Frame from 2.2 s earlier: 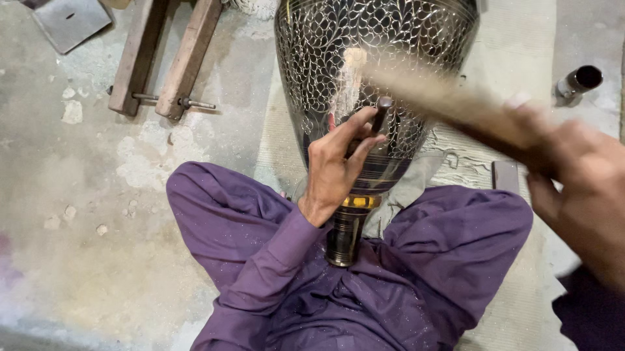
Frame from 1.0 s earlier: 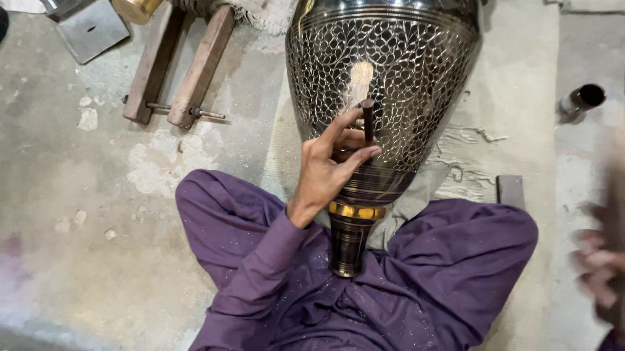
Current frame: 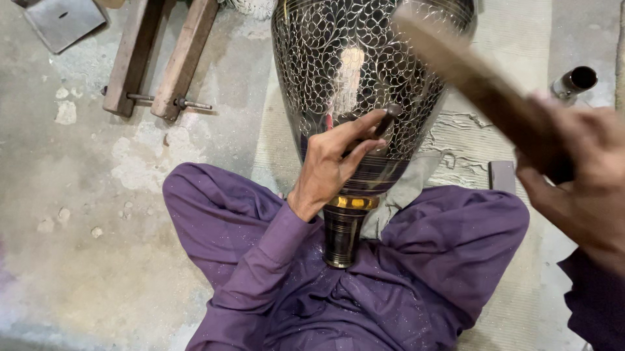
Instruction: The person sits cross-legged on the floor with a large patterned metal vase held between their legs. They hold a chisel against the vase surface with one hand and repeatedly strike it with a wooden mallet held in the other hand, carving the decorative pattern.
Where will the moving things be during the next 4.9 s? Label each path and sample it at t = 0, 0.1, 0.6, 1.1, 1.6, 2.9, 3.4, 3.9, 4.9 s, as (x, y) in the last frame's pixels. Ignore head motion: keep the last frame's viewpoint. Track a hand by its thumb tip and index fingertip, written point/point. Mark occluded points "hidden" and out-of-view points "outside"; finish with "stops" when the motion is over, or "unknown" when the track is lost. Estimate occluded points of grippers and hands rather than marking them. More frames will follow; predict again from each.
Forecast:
dark metal chisel: (384, 125) (383, 127) (366, 132) (360, 127) (369, 121) (424, 153) (413, 127) (393, 117) (358, 139)
wooden stick mallet: (488, 93) (520, 79) (431, 114) (434, 67) (418, 73) (479, 159) (489, 120) (455, 95) (392, 113)
left hand: (375, 144)/(381, 109) (376, 146)/(381, 111) (371, 143)/(363, 115) (370, 137)/(352, 108) (371, 136)/(363, 105) (402, 144)/(436, 143) (385, 135)/(415, 111) (380, 136)/(388, 102) (366, 145)/(350, 125)
right hand: (527, 158)/(544, 98) (532, 157)/(543, 93) (515, 144)/(493, 94) (518, 106)/(489, 72) (500, 114)/(486, 52) (470, 199)/(498, 185) (509, 169)/(535, 145) (528, 141)/(518, 93) (474, 113)/(416, 79)

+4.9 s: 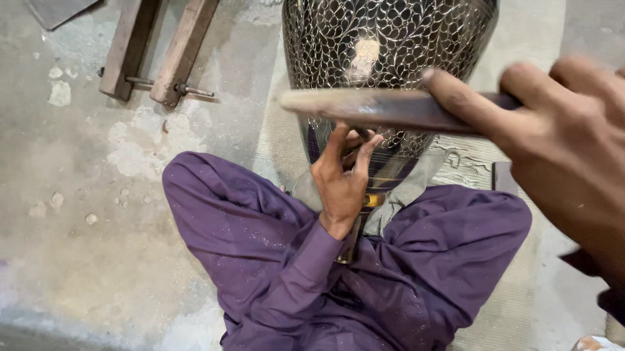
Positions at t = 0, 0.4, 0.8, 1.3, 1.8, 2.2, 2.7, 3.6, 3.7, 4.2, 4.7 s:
dark metal chisel: (364, 135) (362, 132) (360, 129) (360, 118) (369, 118) (384, 114) (413, 114) (433, 144) (433, 140) (417, 117) (391, 108)
wooden stick mallet: (405, 109) (337, 121) (413, 102) (413, 68) (382, 80) (422, 84) (475, 100) (525, 154) (555, 176) (575, 124) (574, 68)
left hand: (373, 141)/(358, 119) (366, 147)/(352, 129) (370, 138)/(351, 113) (370, 129)/(351, 98) (373, 129)/(365, 100) (384, 125)/(390, 92) (395, 134)/(419, 103) (401, 133)/(439, 130) (394, 132)/(434, 124) (390, 132)/(415, 100) (382, 129)/(382, 92)
right hand: (490, 113)/(434, 75) (471, 127)/(431, 90) (522, 119)/(479, 75) (509, 85)/(471, 33) (508, 83)/(457, 35) (517, 115)/(513, 73) (511, 155)/(528, 122) (490, 191)/(527, 173) (487, 187)/(519, 162) (520, 154)/(558, 114) (535, 123)/(522, 85)

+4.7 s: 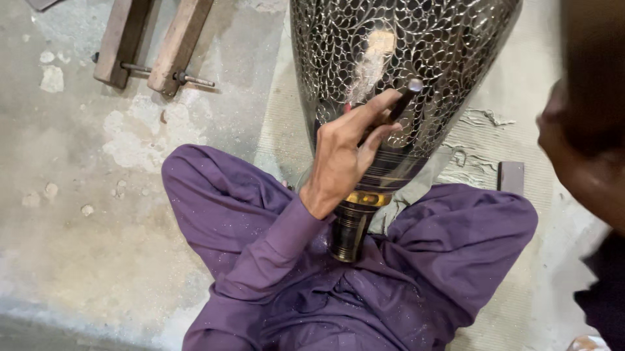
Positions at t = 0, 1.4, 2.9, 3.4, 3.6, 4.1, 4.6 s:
dark metal chisel: (401, 104) (380, 115) (401, 93) (428, 99) (436, 106) (447, 119) (449, 148)
wooden stick mallet: (596, 68) (419, 85) (463, 55) (504, 73) (500, 92) (488, 124) (560, 207)
left hand: (391, 126)/(393, 87) (384, 129)/(376, 101) (394, 120)/(395, 81) (404, 126)/(427, 83) (411, 128)/(442, 88) (413, 131)/(459, 101) (420, 128)/(457, 131)
right hand: (549, 125)/(539, 84) (548, 115)/(494, 62) (539, 97)/(551, 43) (542, 132)/(556, 96) (535, 140)/(558, 112) (505, 182)/(522, 155) (491, 189)/(529, 185)

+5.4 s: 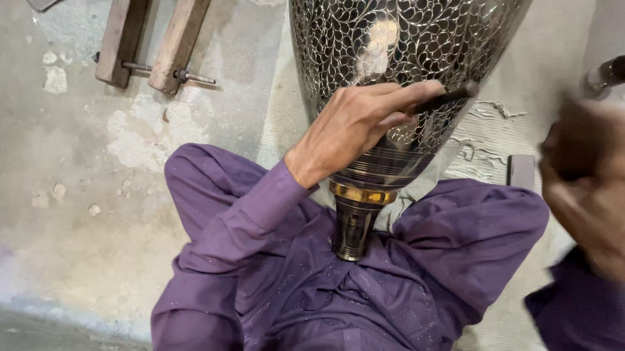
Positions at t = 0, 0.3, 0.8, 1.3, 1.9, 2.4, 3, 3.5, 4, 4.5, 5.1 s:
dark metal chisel: (440, 100) (426, 92) (406, 95) (392, 93) (394, 80) (391, 81) (438, 86) (456, 122) (457, 131) (458, 140) (453, 106)
wooden stick mallet: (581, 137) (498, 67) (471, 63) (494, 66) (487, 45) (446, 20) (599, 83) (532, 166) (552, 173) (564, 193) (588, 166)
left hand: (412, 119)/(440, 81) (407, 118)/(427, 74) (400, 110)/(406, 75) (392, 120)/(385, 80) (394, 107)/(390, 70) (396, 106)/(388, 65) (410, 110)/(437, 70) (413, 126)/(466, 102) (418, 105)/(465, 115) (422, 122)/(468, 119) (416, 121)/(457, 87)
right hand: (533, 147)/(572, 118) (543, 116)/(569, 76) (537, 103)/(551, 50) (542, 96)/(543, 41) (552, 90)/(551, 24) (555, 87)/(547, 26) (553, 121)/(574, 81) (510, 170)/(543, 155) (494, 180)/(523, 177) (491, 179)/(525, 177) (537, 154)/(582, 131)

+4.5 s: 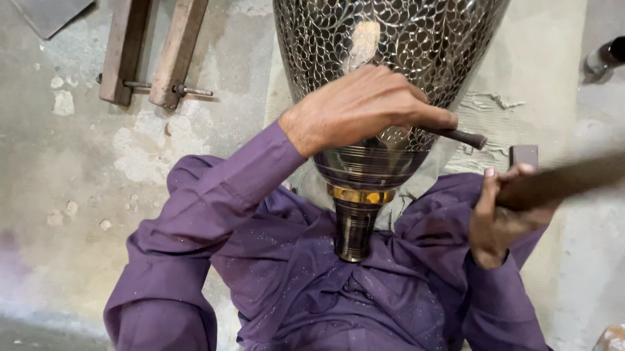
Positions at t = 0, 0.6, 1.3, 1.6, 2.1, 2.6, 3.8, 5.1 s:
dark metal chisel: (451, 135) (444, 101) (420, 82) (409, 83) (396, 91) (398, 71) (453, 111) (450, 143)
wooden stick mallet: (566, 181) (588, 152) (519, 47) (593, 40) (494, 50) (477, 30) (515, 100) (502, 159)
left hand: (414, 119)/(460, 114) (408, 118)/(445, 83) (394, 106)/(413, 66) (388, 110)/(404, 69) (384, 109)/(392, 71) (396, 104)/(396, 57) (416, 121)/(462, 89) (426, 133)/(456, 127)
right hand: (491, 172)/(525, 168) (535, 144)/(579, 118) (555, 101)/(581, 64) (538, 88)/(565, 50) (554, 102)/(558, 56) (570, 74)/(557, 12) (515, 165)/(560, 140) (461, 193)/(487, 192)

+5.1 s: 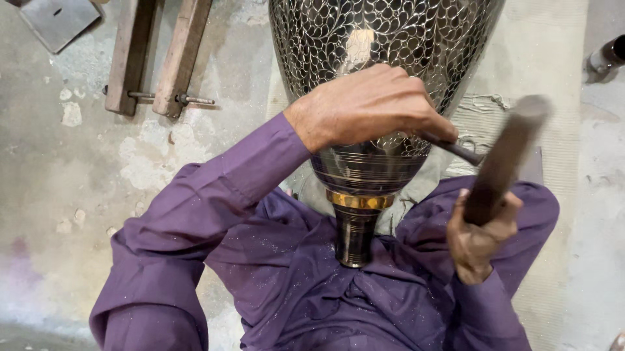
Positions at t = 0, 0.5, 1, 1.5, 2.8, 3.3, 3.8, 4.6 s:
dark metal chisel: (449, 147) (449, 117) (446, 101) (443, 93) (392, 80) (415, 73) (450, 97) (460, 122)
wooden stick mallet: (505, 161) (521, 123) (541, 127) (531, 106) (565, 37) (606, 54) (590, 102) (514, 147)
left hand: (424, 137)/(455, 131) (410, 115)/(460, 97) (409, 118)/(449, 78) (411, 112)/(436, 71) (398, 103)/(389, 62) (400, 102)/(411, 56) (418, 115)/(452, 78) (424, 118)/(457, 113)
right hand: (465, 196)/(491, 194) (489, 186)/(514, 180) (526, 169)/(566, 128) (538, 163)/(565, 126) (548, 92)/(551, 22) (572, 115)/(584, 35) (540, 160)/(569, 110) (465, 197)/(495, 180)

